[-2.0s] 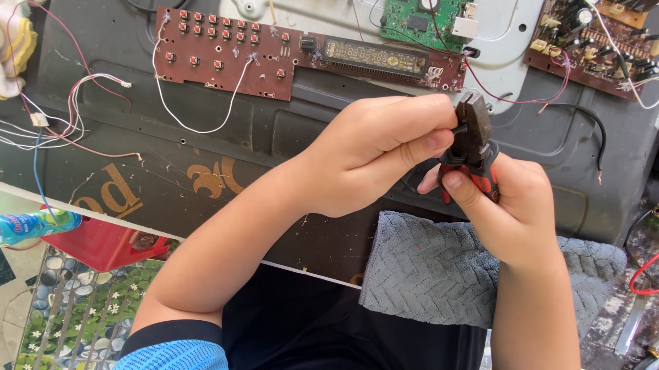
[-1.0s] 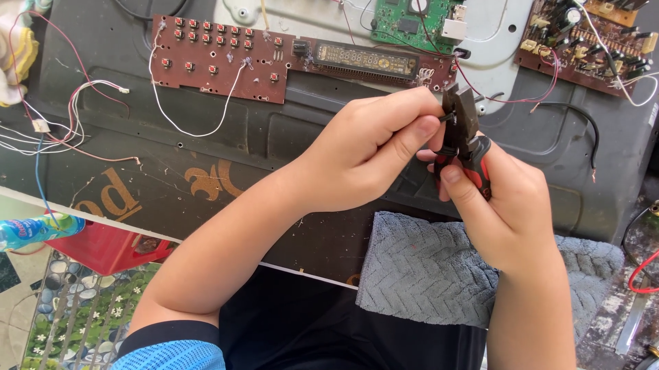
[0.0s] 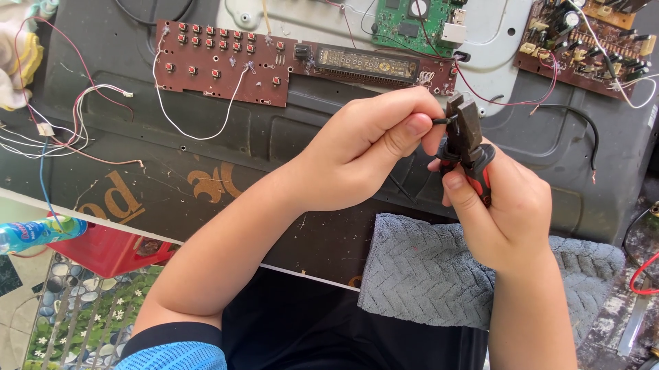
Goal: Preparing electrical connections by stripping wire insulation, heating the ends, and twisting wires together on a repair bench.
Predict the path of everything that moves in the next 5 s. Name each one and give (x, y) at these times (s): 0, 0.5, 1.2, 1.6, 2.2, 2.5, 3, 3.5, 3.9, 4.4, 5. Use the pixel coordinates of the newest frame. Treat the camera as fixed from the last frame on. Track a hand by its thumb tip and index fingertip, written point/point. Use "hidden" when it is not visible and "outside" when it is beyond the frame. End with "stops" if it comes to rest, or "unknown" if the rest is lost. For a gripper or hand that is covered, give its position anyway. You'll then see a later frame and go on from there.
red and black pliers: (465, 150) (469, 154) (436, 175) (424, 147) (418, 150) stops
short black wire: (439, 121) (438, 126) (366, 121) (408, 109) (448, 208) (439, 217) (430, 245) (427, 253) (426, 258) (424, 253) (425, 238)
left hand: (425, 120)/(435, 145) (424, 125)/(430, 152) (348, 48)/(379, 69) (393, 114)/(409, 109) (440, 199)/(422, 227) (438, 202)/(409, 232) (428, 222)/(400, 241) (429, 233)/(395, 251) (425, 242)/(393, 254) (424, 239)/(393, 255) (424, 222)/(399, 246)
right hand: (455, 169)/(446, 161) (455, 169)/(445, 159) (441, 189)/(454, 214) (432, 153)/(447, 139) (452, 215)/(456, 197) (448, 217)/(454, 222) (439, 255)/(426, 255) (440, 263)/(433, 267) (441, 267)/(429, 272) (438, 259)/(429, 260) (436, 243)/(434, 233)

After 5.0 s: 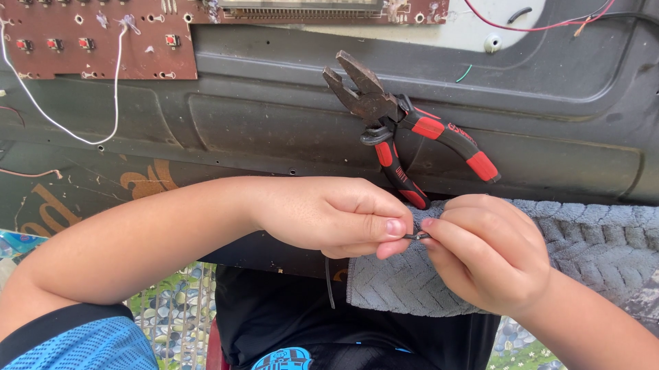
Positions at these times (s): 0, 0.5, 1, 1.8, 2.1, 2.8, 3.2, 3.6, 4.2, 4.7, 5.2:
red and black pliers: (395, 117) (395, 117) (395, 117) (395, 117) (390, 119) outside outside (424, 367) outside (467, 331) (481, 261)
short black wire: (414, 236) (412, 235) (415, 247) (382, 307) (307, 322) outside outside outside outside outside (433, 292)
left hand: (405, 228)/(376, 256) (406, 232)/(376, 259) (406, 244)/(382, 269) (375, 304)/(335, 303) (290, 330)/(294, 342) outside outside outside outside outside (473, 306)/(401, 311)
right hand: (432, 234)/(429, 223) (434, 234)/(428, 228) (422, 255)/(422, 236) (382, 181)/(439, 165) (395, 171)/(428, 183) outside outside outside outside/(420, 357) (448, 335)/(452, 339) (477, 282)/(466, 278)

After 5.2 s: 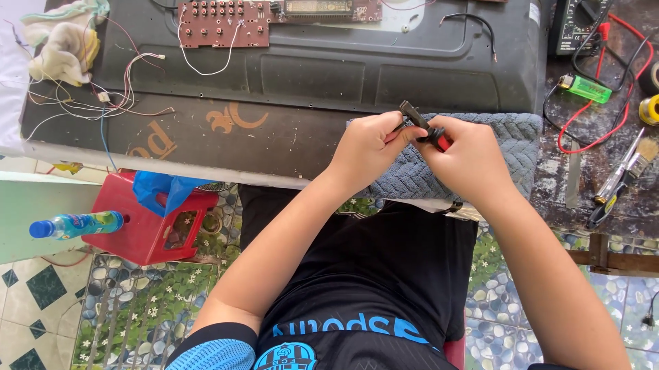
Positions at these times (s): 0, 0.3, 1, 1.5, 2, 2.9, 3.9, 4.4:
red and black pliers: (427, 131) (426, 129) (420, 123) (415, 115) (418, 97) (414, 88) (483, 121) (416, 106)
short black wire: (397, 126) (397, 125) (393, 120) (379, 176) (376, 174) (369, 176) (365, 185) (391, 115)
left hand: (419, 130)/(383, 148) (417, 124)/(383, 144) (402, 120)/(377, 144) (400, 115)/(403, 140) (407, 97)/(392, 118) (401, 100)/(388, 119) (400, 104)/(386, 126) (387, 103)/(391, 133)
right hand: (427, 143)/(421, 142) (419, 140)/(417, 143) (415, 140)/(418, 149) (437, 117)/(434, 115) (451, 88)/(441, 100) (445, 92)/(439, 91) (437, 106)/(431, 107) (448, 99)/(436, 106)

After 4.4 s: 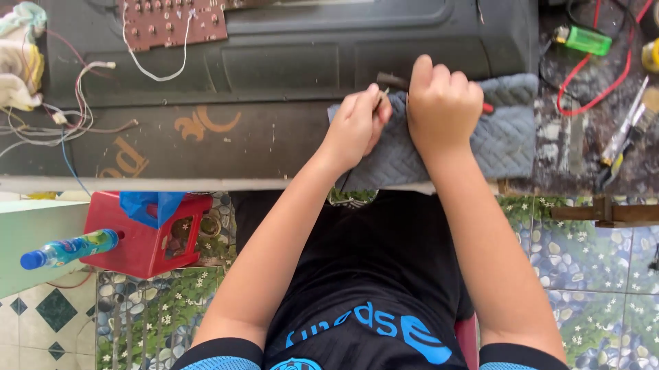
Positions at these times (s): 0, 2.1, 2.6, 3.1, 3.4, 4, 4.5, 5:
red and black pliers: (406, 86) hidden hidden hidden (468, 121) (429, 128) stops
short black wire: (379, 101) hidden (390, 105) (401, 117) (391, 128) (398, 151) (399, 163) (411, 173)
left hand: (374, 88)/(382, 121) (391, 99)/(371, 128) (390, 111)/(378, 131) (395, 123)/(383, 144) (386, 130)/(370, 151) (376, 151)/(385, 154) (381, 153)/(383, 159) (389, 155)/(389, 162)

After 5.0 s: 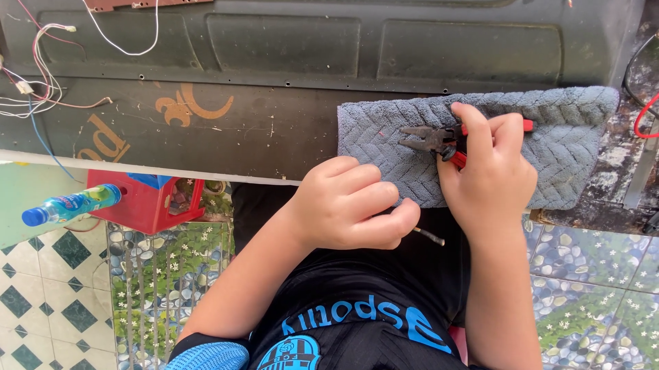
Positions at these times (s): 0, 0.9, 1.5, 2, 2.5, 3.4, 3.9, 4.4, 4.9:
red and black pliers: (451, 142) (443, 176) stops
short black wire: (422, 232) (424, 193) (399, 201) (425, 225) (428, 245) (341, 193) (357, 186) outside (405, 26)
green lighter: hidden hidden hidden outside outside outside (624, 123) outside outside
left hand: (398, 205)/(398, 211) (388, 200)/(410, 196) (355, 199)/(391, 199) (401, 240)/(404, 234) (397, 249)/(398, 251) (333, 205)/(337, 213) (345, 195)/(347, 210) outside (376, 21)/(374, 27)
right hand: (457, 154)/(460, 110) (478, 186)/(477, 185) (483, 196)/(469, 186) (434, 222)/(434, 213) (435, 242)/(440, 230) outside (595, 92)/(609, 101) (427, 2)/outside (444, 8)/(445, 40)

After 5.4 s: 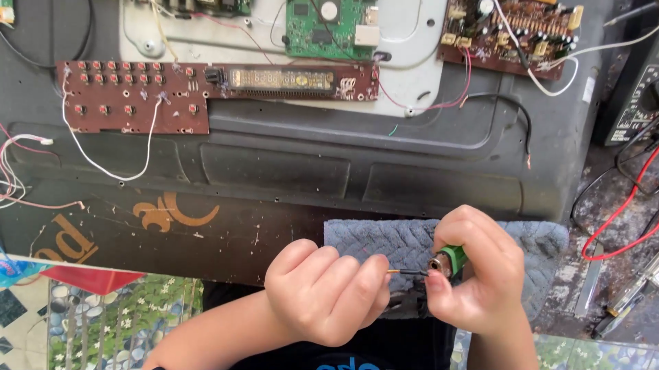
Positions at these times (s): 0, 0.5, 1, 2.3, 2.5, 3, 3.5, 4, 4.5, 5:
short black wire: (399, 271) (397, 314) (398, 325) (401, 331) stops
green lighter: (448, 261) (438, 338) outside outside outside outside outside outside outside outside
left hand: (385, 281)/(375, 259) (384, 326)/(373, 310) (388, 338)/(374, 321) (389, 345)/(373, 327) stops
right hand: (430, 267)/(440, 257) (417, 318)/(439, 294) (421, 341)/(439, 306) (427, 335)/(425, 309) (413, 327)/(441, 308) (420, 339)/(446, 311) (427, 343)/(442, 308) (427, 344)/(420, 322) (416, 337)/(440, 311) (414, 340)/(440, 312)

